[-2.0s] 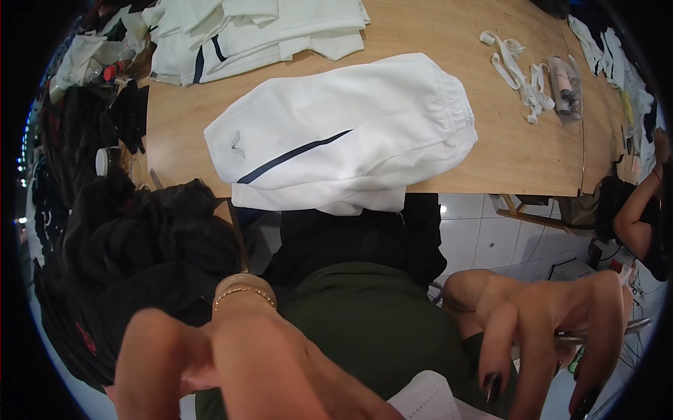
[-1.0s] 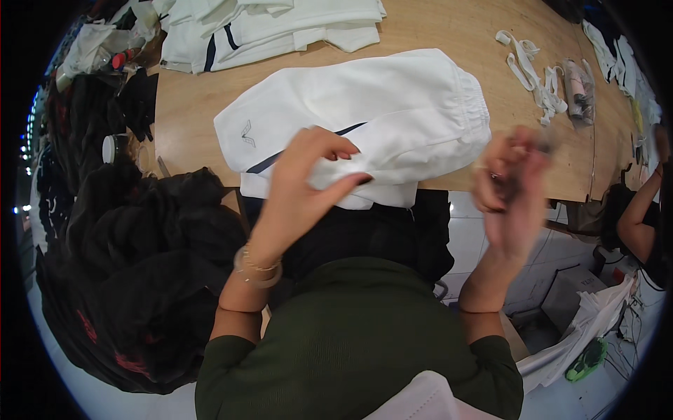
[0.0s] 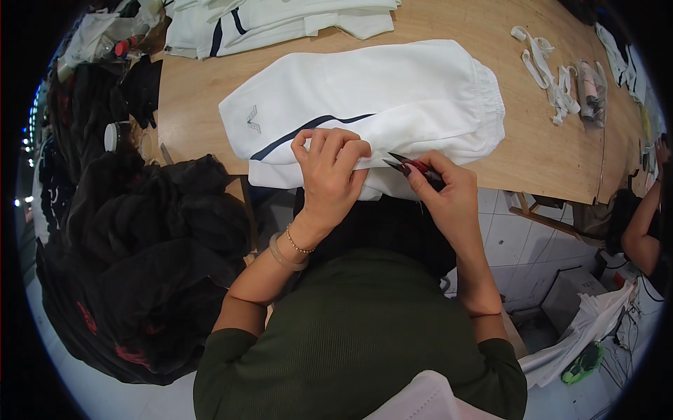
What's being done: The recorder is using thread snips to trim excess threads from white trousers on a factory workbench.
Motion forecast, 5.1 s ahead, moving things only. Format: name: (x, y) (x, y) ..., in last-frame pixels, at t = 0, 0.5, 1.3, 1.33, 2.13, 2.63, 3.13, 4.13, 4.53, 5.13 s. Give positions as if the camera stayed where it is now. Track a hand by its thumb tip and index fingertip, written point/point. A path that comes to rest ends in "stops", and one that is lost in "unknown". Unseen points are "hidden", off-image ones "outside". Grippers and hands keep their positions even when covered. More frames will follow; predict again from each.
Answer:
white trousers with navy stripe: (363, 113) (362, 113) (362, 113) (362, 113) (362, 113) (362, 113) (361, 114) (349, 120) (350, 127) (387, 123)
red-handled thread snips: (412, 167) (408, 167) (409, 165) (409, 163) (431, 148) (423, 158) (404, 163) (418, 116) (379, 102) (466, 108)
left hand: (360, 159)/(364, 152) (360, 161)/(366, 155) (362, 164)/(366, 155) (362, 164)/(366, 156) (370, 171)/(374, 153) (367, 162)/(368, 154) (367, 161)/(367, 152) (238, 151)/(237, 145) (274, 75)/(287, 44) (365, 107)/(371, 79)
right hand: (408, 171)/(412, 170) (404, 171)/(409, 167) (403, 167)/(408, 168) (403, 166)/(407, 167) (442, 148)/(431, 147) (421, 166)/(429, 147) (404, 168)/(409, 158) (418, 127)/(417, 109) (337, 107)/(348, 90) (425, 98)/(420, 94)

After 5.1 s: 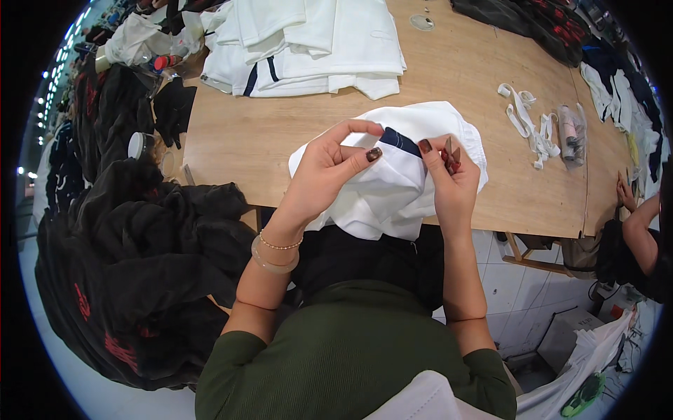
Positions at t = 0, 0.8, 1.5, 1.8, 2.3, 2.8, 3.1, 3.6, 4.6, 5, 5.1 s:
white trousers with navy stripe: (389, 170) (409, 161) (396, 163) (393, 165) (393, 165) (394, 159) (396, 159) (397, 160) (400, 149) (416, 172) (416, 174)
red-handled thread snips: (450, 157) (553, 146) (398, 202) (411, 206) (426, 176) (437, 177) (435, 177) (451, 179) (439, 182) (482, 126) (484, 123)
left hand: (374, 156)/(380, 135) (321, 143)/(316, 126) (359, 182)/(369, 168) (353, 167)/(361, 167) (354, 155)/(354, 152) (377, 161)/(384, 154) (378, 163)/(383, 155) (374, 160)/(390, 161) (400, 167)/(396, 145) (393, 139)/(396, 140) (389, 139)/(398, 147)
right hand: (419, 150)/(416, 147) (522, 131)/(523, 131) (417, 207)/(393, 177) (415, 211)/(397, 183) (423, 186)/(427, 168) (432, 185)/(444, 176) (430, 186)/(443, 176) (431, 174)/(445, 160) (430, 177)/(435, 158) (466, 135)/(453, 139) (467, 133)/(453, 137)

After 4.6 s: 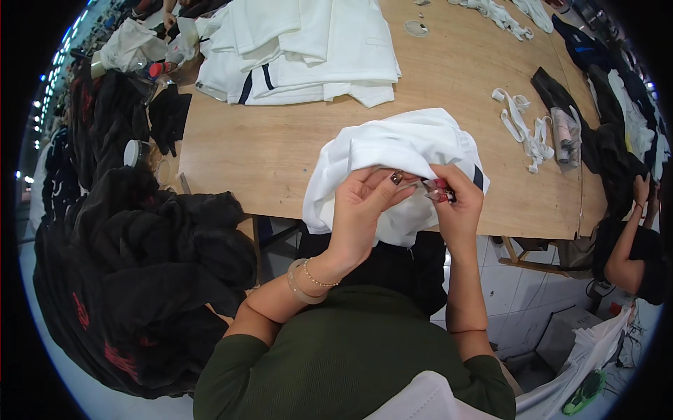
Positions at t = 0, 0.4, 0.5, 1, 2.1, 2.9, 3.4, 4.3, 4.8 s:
white trousers with navy stripe: (394, 157) (411, 181) (410, 183) (406, 178) (411, 179) (400, 178) (396, 178) (395, 173) (350, 146)
red-handled thread snips: (433, 189) (476, 134) (478, 131) (447, 103) (463, 168) (439, 182) (498, 197) (469, 199) (476, 185)
left hand: (395, 176)/(391, 154) (388, 148)/(390, 149) (383, 149)/(392, 156) (398, 173)/(399, 174) (389, 158)/(396, 151) (401, 164)/(404, 143) (337, 151)/(337, 127) (405, 224)/(409, 193) (208, 124)/(208, 116)
right hand: (425, 185)/(429, 166) (460, 142)/(447, 147) (461, 141)/(447, 144) (435, 106)/(424, 107) (451, 178)/(453, 164) (428, 193)/(442, 170) (462, 198)/(488, 181) (447, 206)/(444, 206) (465, 183)/(465, 163)

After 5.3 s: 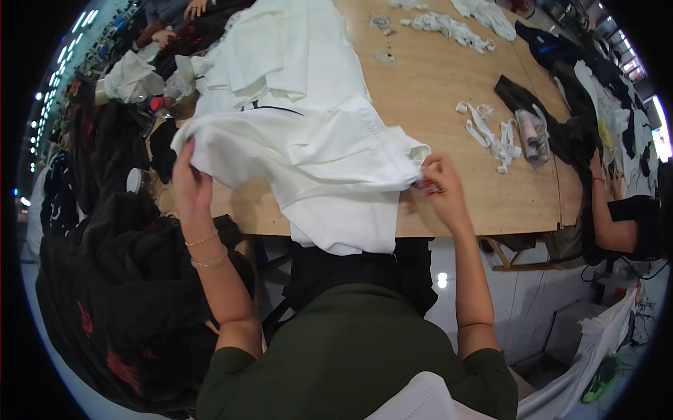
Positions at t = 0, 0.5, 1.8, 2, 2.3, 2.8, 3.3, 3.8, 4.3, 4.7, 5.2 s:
white trousers with navy stripe: (321, 163) (355, 109) (354, 140) (354, 141) (358, 151) (361, 160) stops
red-handled thread snips: (427, 182) (517, 110) (454, 176) (443, 183) (491, 171) (464, 161) (477, 164) (413, 281) (406, 260) (436, 197) (420, 156)
left hand: (186, 139)/(192, 129) outside (263, 184)/(272, 186) (260, 181)/(272, 181) (220, 166)/(230, 164) (259, 162)/(257, 168) (256, 159)/(254, 159) (328, 284)/(327, 282) (331, 255)/(330, 252) (365, 204)/(364, 196) (378, 167)/(379, 163)
right hand: (420, 187)/(421, 176) (498, 104)/(493, 99) (439, 181)/(439, 175) (432, 186)/(429, 174) (469, 172)/(472, 156) (455, 160)/(455, 148) (462, 163)/(461, 154) (404, 285)/(401, 282) (406, 266)/(407, 262) (429, 201)/(422, 206) (417, 164)/(420, 151)

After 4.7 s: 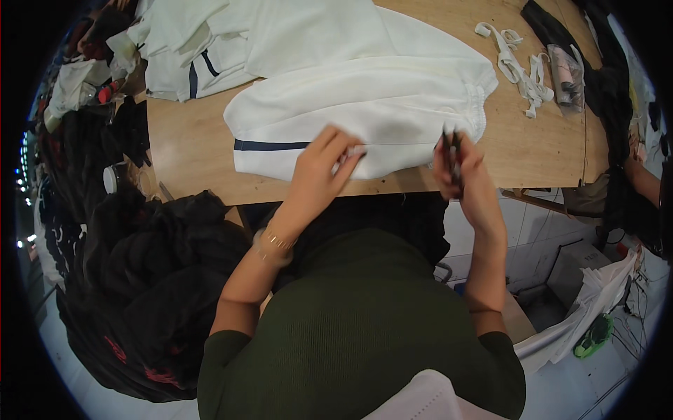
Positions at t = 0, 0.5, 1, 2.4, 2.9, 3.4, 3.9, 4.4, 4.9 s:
white trousers with navy stripe: (355, 89) (355, 88) (355, 89) (347, 99) (349, 97) (354, 91) (362, 82) (370, 86) (370, 86)
red-handled thread snips: (452, 155) (429, 95) (398, 102) (458, 93) (459, 89) (548, 130) (395, 94) (523, 86) (470, 142)
left hand: (360, 157)/(357, 148) (373, 105)/(373, 100) (367, 99)/(368, 100) (215, 134)/(216, 131) (211, 128)/(214, 124) (221, 124)/(207, 101) (338, 101)/(334, 56) (283, 127)/(281, 112) (313, 142)/(315, 125)
right hand: (443, 161)/(433, 166) (426, 106)/(430, 89) (399, 106)/(401, 96) (452, 96)/(456, 80) (458, 96)/(461, 80) (550, 111)/(551, 104) (369, 91)/(363, 75) (490, 83)/(491, 76) (463, 146)/(451, 128)

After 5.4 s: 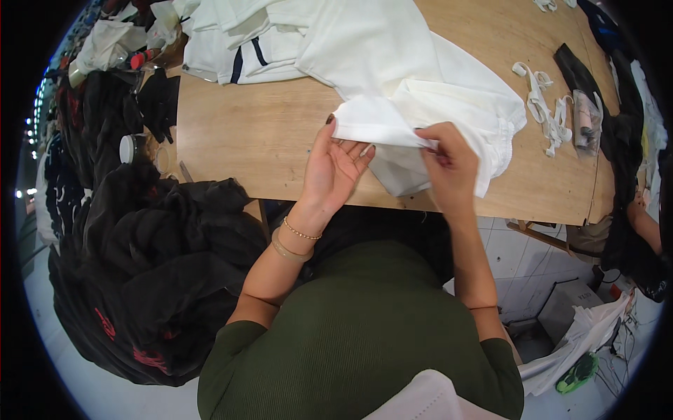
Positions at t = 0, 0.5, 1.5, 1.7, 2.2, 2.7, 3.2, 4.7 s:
white trousers with navy stripe: (408, 100) (411, 94) (415, 92) (415, 92) (419, 88) (420, 89) (419, 86) (433, 92)
red-handled thread snips: (440, 155) (504, 146) (460, 145) (475, 156) (489, 122) (463, 141) (472, 147) (539, 99)
left hand: (334, 120)/(355, 118) (360, 120)/(380, 117) (385, 130)/(411, 133) (387, 130)/(410, 138) (388, 126)/(402, 143) (392, 127)/(405, 144) (412, 139)/(418, 137) (445, 201)/(470, 159)
right hand: (424, 152)/(422, 134) (483, 156)/(498, 138) (448, 154)/(471, 134) (444, 155)/(463, 121) (474, 129)/(488, 119) (457, 149)/(478, 134) (449, 147)/(464, 131) (527, 101)/(522, 93)

